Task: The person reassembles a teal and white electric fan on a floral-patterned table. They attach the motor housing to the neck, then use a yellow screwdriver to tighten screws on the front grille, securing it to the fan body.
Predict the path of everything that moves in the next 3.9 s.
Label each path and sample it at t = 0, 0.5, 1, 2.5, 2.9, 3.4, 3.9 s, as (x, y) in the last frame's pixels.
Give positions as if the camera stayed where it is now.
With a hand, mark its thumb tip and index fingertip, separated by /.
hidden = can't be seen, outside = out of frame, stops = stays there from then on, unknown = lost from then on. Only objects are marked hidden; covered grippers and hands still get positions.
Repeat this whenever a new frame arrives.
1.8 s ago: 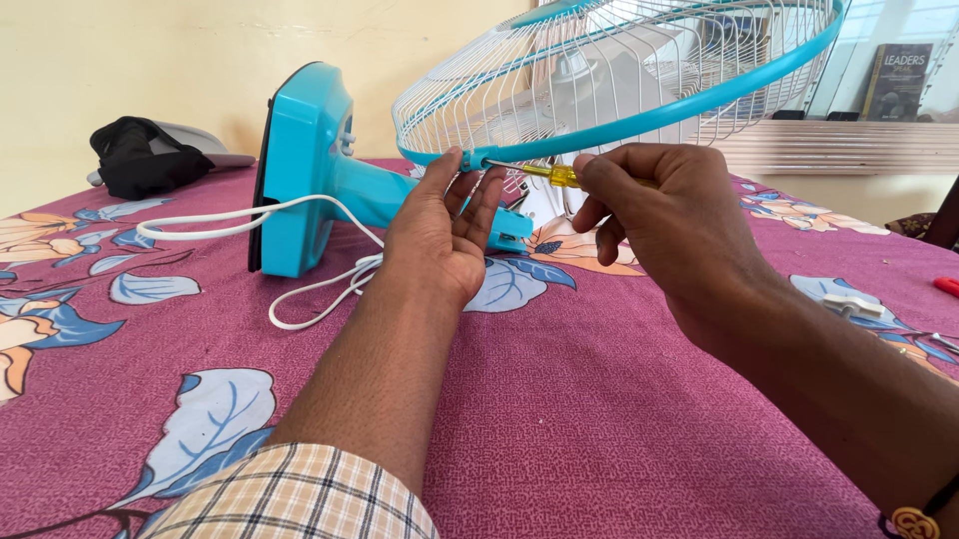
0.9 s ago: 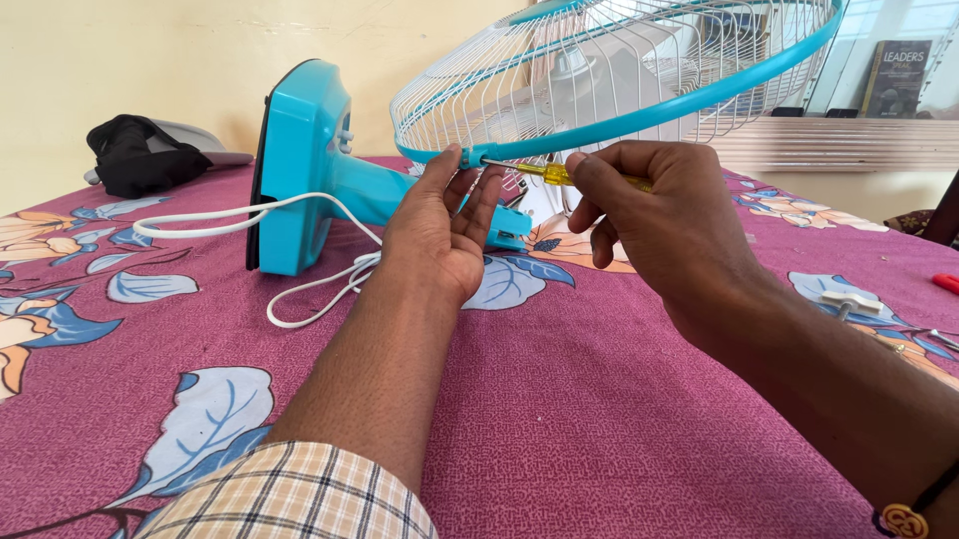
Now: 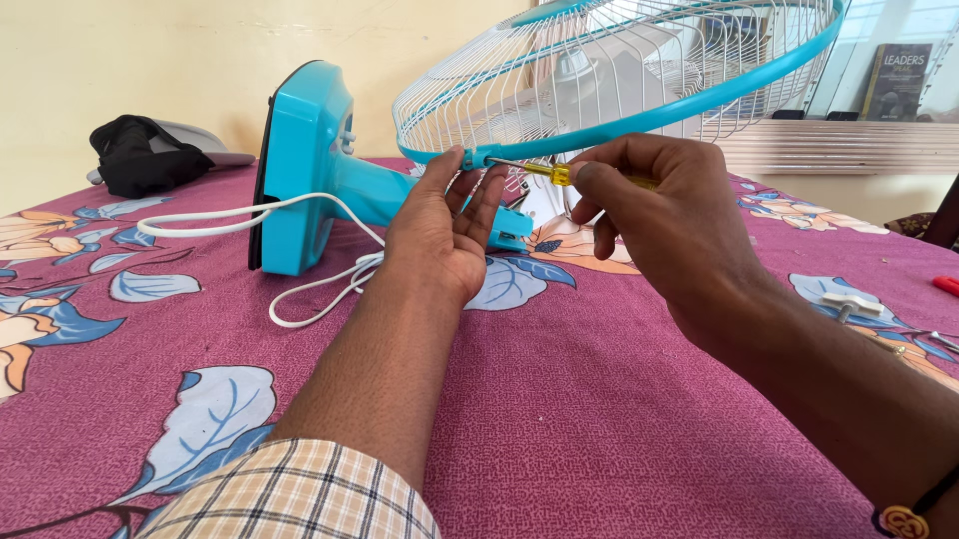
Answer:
right hand: (578, 172)/(570, 179) (582, 176)/(569, 199) (572, 184)/(560, 160) (569, 183)/(566, 162) (595, 177)/(585, 175) (585, 174)/(579, 222) (578, 179)/(574, 169)

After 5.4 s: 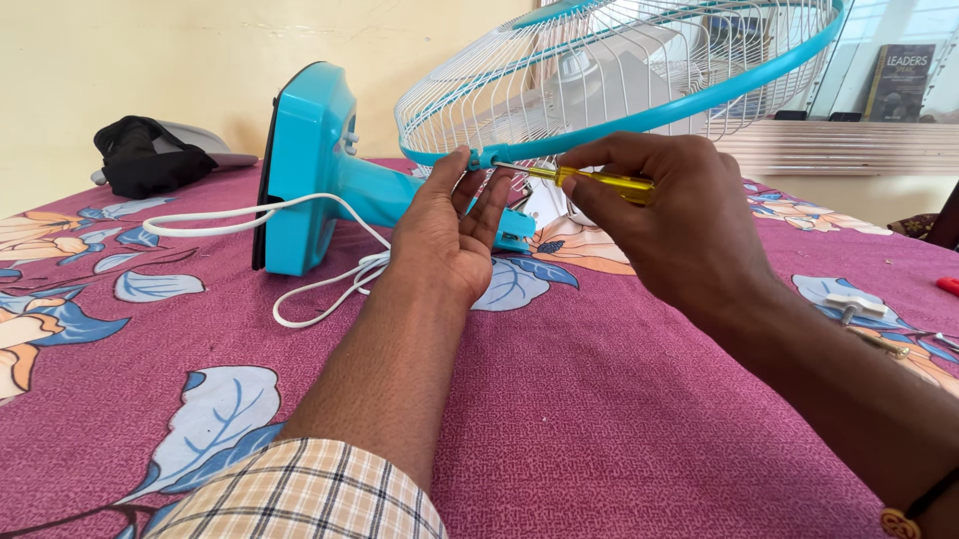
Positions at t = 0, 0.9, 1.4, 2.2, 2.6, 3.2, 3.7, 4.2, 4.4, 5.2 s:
yellow screwdriver: (575, 178) (577, 176) (573, 182) (589, 175) (566, 272) (599, 327) stops
left hand: (465, 151)/(472, 166) (464, 150)/(474, 166) (468, 149)/(475, 167) (469, 151)/(476, 170) (469, 150)/(476, 167) (471, 152)/(480, 167) (516, 157)/(519, 171) (551, 154)/(563, 177) (556, 167)/(567, 177) (564, 173)/(576, 188)
right hand: (577, 188)/(573, 173) (598, 172)/(576, 194) (587, 180)/(574, 213) (598, 200)/(577, 169) (576, 280)/(564, 265) (575, 207)/(547, 221) (571, 143)/(560, 188) (622, 146)/(607, 172) (627, 147)/(611, 174) (628, 157)/(618, 181)

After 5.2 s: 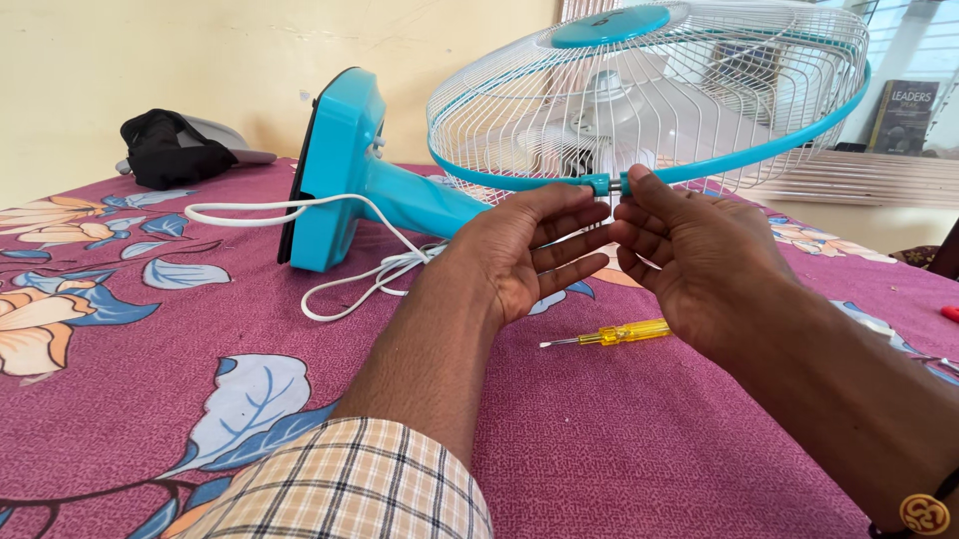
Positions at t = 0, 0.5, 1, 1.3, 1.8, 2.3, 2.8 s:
right hand: (643, 175)/(632, 198) (636, 176)/(625, 201) (633, 178)/(633, 213) (636, 177)/(646, 201) (623, 196)/(640, 199) (612, 198)/(653, 200) (613, 202)/(654, 200)

